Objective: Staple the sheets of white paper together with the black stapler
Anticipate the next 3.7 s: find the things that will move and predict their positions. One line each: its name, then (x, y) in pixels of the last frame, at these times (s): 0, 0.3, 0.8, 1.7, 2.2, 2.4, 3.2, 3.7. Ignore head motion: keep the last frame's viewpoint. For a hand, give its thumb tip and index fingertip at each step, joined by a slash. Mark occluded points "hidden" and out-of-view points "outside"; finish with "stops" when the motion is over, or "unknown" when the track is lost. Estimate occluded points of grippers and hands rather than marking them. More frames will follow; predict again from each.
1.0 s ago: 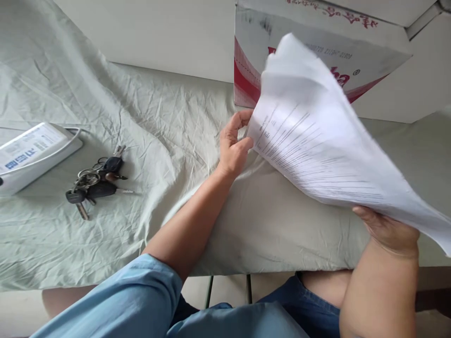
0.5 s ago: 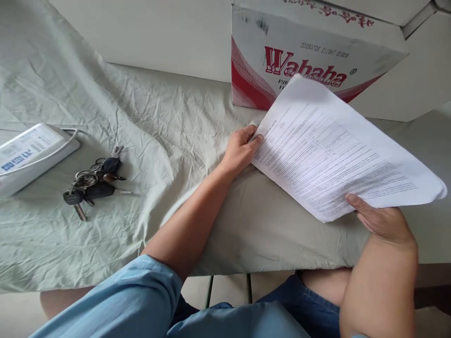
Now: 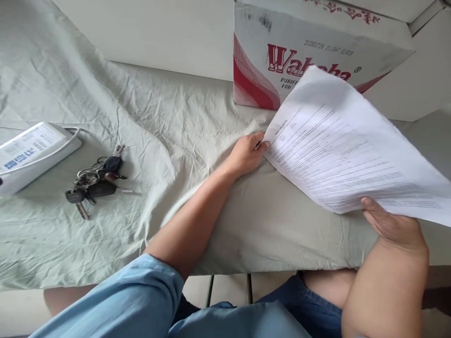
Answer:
stack of white printed paper sheets: (345, 152) (332, 164) (304, 218) (307, 217) (307, 217) (314, 226) (307, 207) (305, 210)
left hand: (268, 144)/(258, 150) (276, 141)/(270, 150) (276, 166)/(276, 171) (268, 155)/(288, 146) (265, 160)/(290, 153) (272, 153)/(283, 146) (291, 142)/(262, 157) (292, 153)/(268, 159)

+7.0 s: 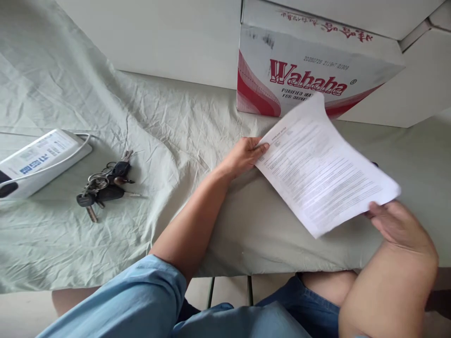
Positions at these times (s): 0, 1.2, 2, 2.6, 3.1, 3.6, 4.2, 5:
stack of white printed paper sheets: (322, 167) (303, 222) (298, 237) (303, 198) (299, 186) stops
black stapler: hidden (286, 148) (284, 149) (281, 139) hidden hidden hidden hidden
left hand: (278, 146)/(265, 157) (266, 159)/(281, 149) (270, 158)/(285, 145) (283, 143)/(276, 164) (286, 142)/(265, 151) (275, 130)/(273, 139) (273, 125)/(274, 135) (276, 138)/(275, 144)
right hand: (364, 198)/(355, 182) (322, 176)/(326, 182) (323, 195)/(330, 198) (336, 171)/(343, 171) (334, 173)/(342, 168) (351, 171)/(359, 171) (346, 171)/(356, 168) (344, 167)/(351, 165)

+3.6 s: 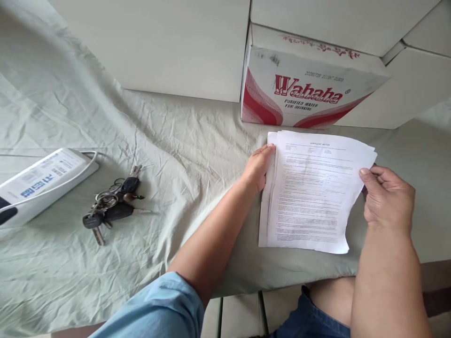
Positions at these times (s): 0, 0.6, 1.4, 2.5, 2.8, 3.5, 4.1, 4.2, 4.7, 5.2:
stack of white printed paper sheets: (312, 192) (311, 189) (310, 189) (304, 185) (309, 182) (310, 185) (306, 186) (305, 185) (306, 189) (309, 190)
left hand: (282, 137)/(279, 145) (280, 133)/(280, 142) (284, 144)/(282, 150) (283, 137)/(277, 151) (284, 137)/(276, 150) (285, 145)/(280, 147) (299, 155)/(288, 154) stops
right hand: (356, 170)/(363, 170) (351, 170)/(359, 167) (349, 167)/(354, 165) (337, 168)/(344, 169) (352, 168)/(358, 168) (344, 166)/(354, 167) (341, 164)/(352, 164) (337, 166)/(346, 166) (344, 167)/(349, 163) (341, 165)/(348, 164)

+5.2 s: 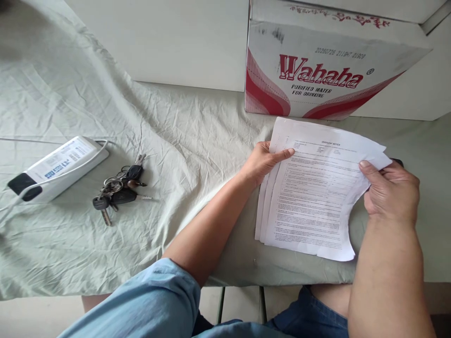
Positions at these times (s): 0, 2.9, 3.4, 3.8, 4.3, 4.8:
stack of white printed paper sheets: (315, 188) (358, 148) (344, 160) (349, 190) (324, 222) (329, 223)
left hand: (303, 148)/(293, 150) (268, 151)/(273, 140) unknown

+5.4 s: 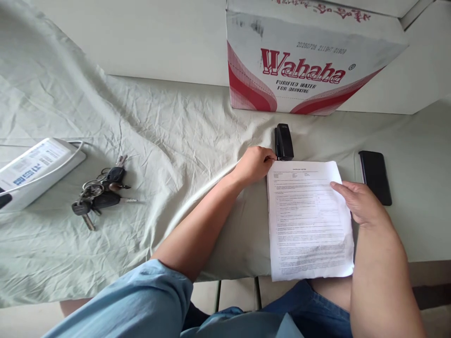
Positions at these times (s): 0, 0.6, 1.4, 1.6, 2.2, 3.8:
stack of white printed paper sheets: (310, 220) (311, 212) (316, 210) (315, 211) (316, 206) (310, 198)
left hand: (268, 161)/(275, 166) (271, 160)/(272, 164) (265, 159)/(287, 153) (263, 160)/(287, 153) (286, 139)/(266, 161) (284, 138)/(271, 157)
right hand: (323, 184)/(328, 188) (331, 179)/(336, 185) (336, 177)/(340, 180) (338, 176)/(341, 181) (345, 174)/(344, 171) (348, 159)/(358, 164)

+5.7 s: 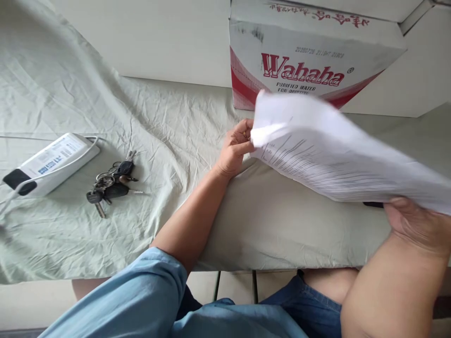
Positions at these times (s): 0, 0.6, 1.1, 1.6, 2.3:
stack of white printed paper sheets: (338, 153) (337, 164) (335, 149) (309, 218) (304, 219)
left hand: (261, 145)/(258, 137) (281, 158)/(263, 158) (275, 142)/(269, 150) (281, 178)/(269, 181) (269, 162)/(274, 158)

